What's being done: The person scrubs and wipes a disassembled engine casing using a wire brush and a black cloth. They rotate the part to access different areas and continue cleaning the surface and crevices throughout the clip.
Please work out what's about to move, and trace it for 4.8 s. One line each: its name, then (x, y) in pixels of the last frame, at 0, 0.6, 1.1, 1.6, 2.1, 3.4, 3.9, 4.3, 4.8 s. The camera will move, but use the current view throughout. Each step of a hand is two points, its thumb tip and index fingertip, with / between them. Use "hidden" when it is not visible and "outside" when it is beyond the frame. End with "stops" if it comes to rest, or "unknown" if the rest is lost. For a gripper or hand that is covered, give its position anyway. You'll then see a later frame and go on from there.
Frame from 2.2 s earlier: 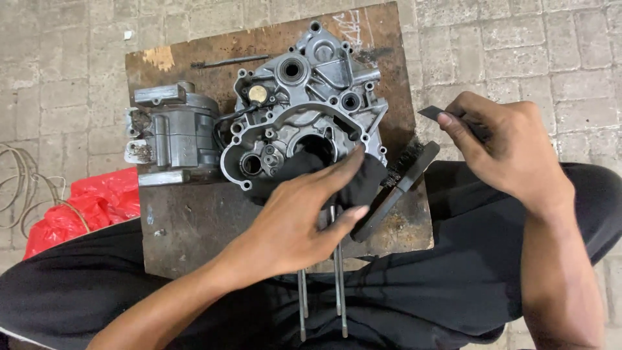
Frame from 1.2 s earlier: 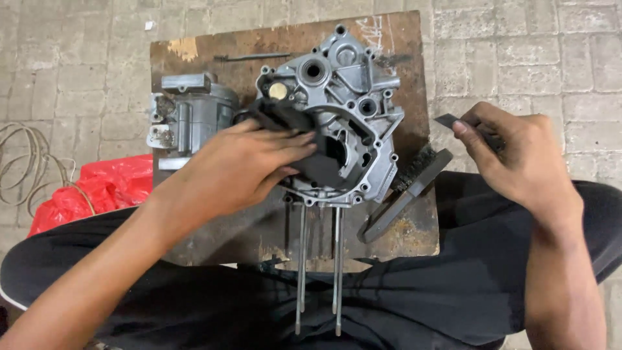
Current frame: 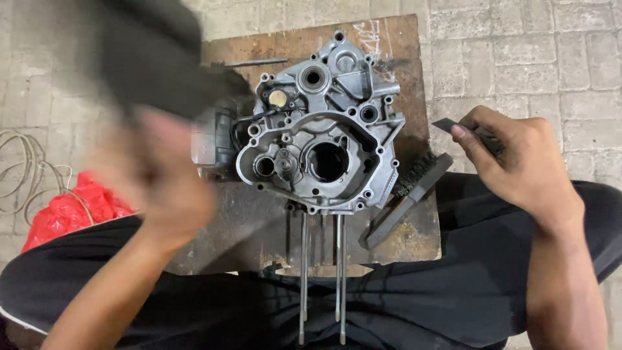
black cloth: (154, 58) (309, 127) (291, 146) (295, 155) (289, 152) stops
thin metal scraper blade: (463, 132) (460, 135) (462, 105) (426, 31) (408, 84) (411, 96) (408, 107) stops
left hand: (191, 123)/(185, 94) (296, 128)/(310, 117) (315, 196)/(319, 181) (314, 211)/(312, 197) (310, 211)/(312, 194) (304, 210)/(304, 190) stops
right hand: (458, 135)/(463, 139) (456, 138)/(457, 142) (469, 121)/(464, 110) (421, 41)/(427, 38) (426, 93)/(423, 81) (421, 101)/(403, 97) (412, 120)/(403, 108) (410, 113)/(400, 104) (412, 113)/(398, 108)

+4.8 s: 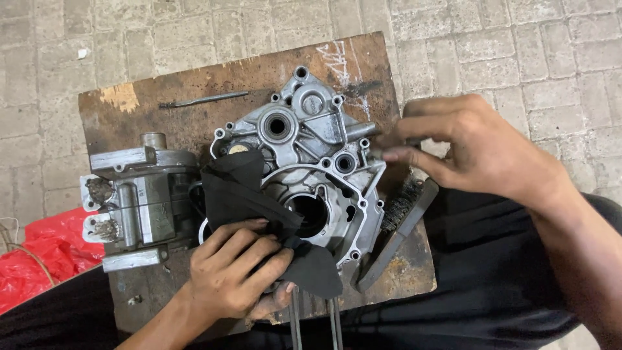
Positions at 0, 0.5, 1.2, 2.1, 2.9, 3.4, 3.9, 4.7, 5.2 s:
right hand: (397, 158)/(382, 154) (389, 154)/(383, 149) (391, 154)/(381, 149) (404, 143)/(382, 142) (409, 140)/(386, 140) (402, 144)/(382, 145) (408, 134)/(385, 137) (420, 137)/(388, 134) (418, 134)/(388, 134)

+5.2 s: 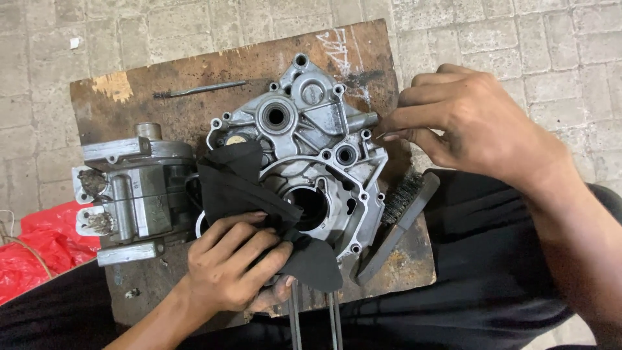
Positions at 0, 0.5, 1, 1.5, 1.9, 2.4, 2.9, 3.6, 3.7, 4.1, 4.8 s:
thin metal scraper blade: (390, 133) (392, 131) (392, 138) (390, 135) (389, 135) (388, 134) (389, 139) (410, 140) (410, 144) (410, 142) (409, 136)
right hand: (421, 125)/(390, 125) (419, 126)/(394, 125) (416, 130)/(391, 131) (408, 133)/(388, 134) (405, 134)/(387, 135) (406, 135)/(386, 135) (404, 133)/(385, 136) (425, 157)/(398, 150) (423, 158)/(396, 149) (427, 157)/(399, 153) (395, 155)/(409, 154)

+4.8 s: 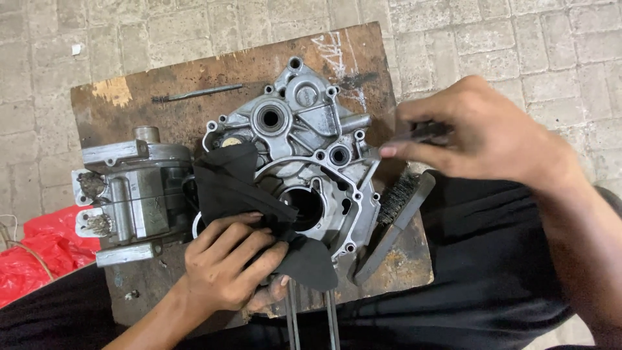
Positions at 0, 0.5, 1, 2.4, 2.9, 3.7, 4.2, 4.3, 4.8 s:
thin metal scraper blade: (406, 136) (401, 118) (410, 111) (382, 129) (374, 129) (383, 129) (373, 121) (376, 122) (371, 120)
right hand: (392, 155)/(406, 154) (385, 135)/(409, 128) (397, 122)/(398, 125) (383, 136)/(378, 132) (388, 136)/(381, 126) (406, 130)/(394, 128) (410, 127)/(389, 121) (411, 125)/(391, 121) (404, 124)/(388, 121)

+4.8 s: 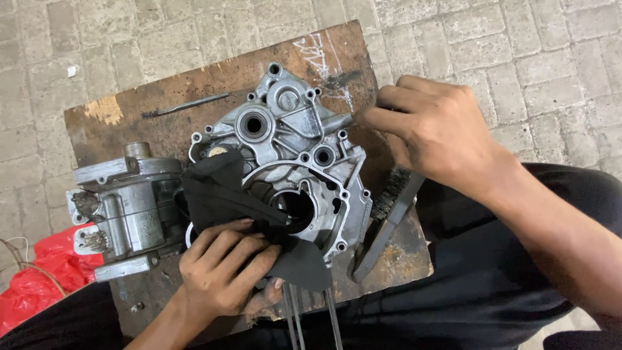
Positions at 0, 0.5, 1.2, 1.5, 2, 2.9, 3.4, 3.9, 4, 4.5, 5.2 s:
thin metal scraper blade: (358, 122) (356, 121) (354, 127) (354, 128) (355, 129) (370, 125) (368, 127) (374, 128) (374, 120) (372, 125) (363, 136)
right hand: (391, 123)/(374, 121) (384, 117)/(373, 118) (371, 119)/(371, 120) (364, 119)/(372, 117) (364, 123)/(374, 117) (388, 128)/(374, 125) (393, 127)/(370, 122) (401, 130)/(377, 124) (400, 125)/(380, 123) (383, 137)/(364, 128) (375, 140)/(358, 136)

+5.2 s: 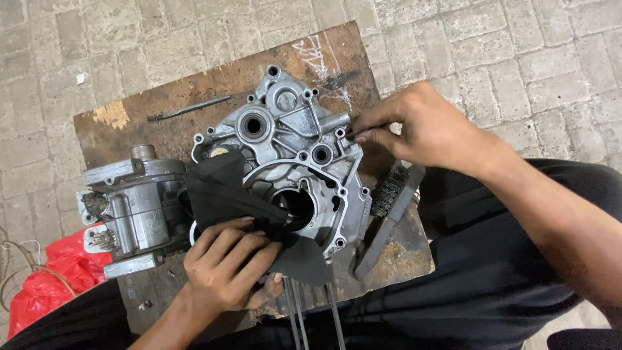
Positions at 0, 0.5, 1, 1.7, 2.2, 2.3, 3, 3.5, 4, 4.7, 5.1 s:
right hand: (372, 136)/(354, 132) (381, 134)/(356, 130) (396, 131)/(363, 134) (400, 114)/(371, 121) (401, 120)/(371, 127) (403, 121)/(369, 126) (405, 115)/(371, 123) (410, 127)/(374, 126) (410, 123)/(370, 127) (399, 120)/(374, 124) (400, 124)/(376, 129)

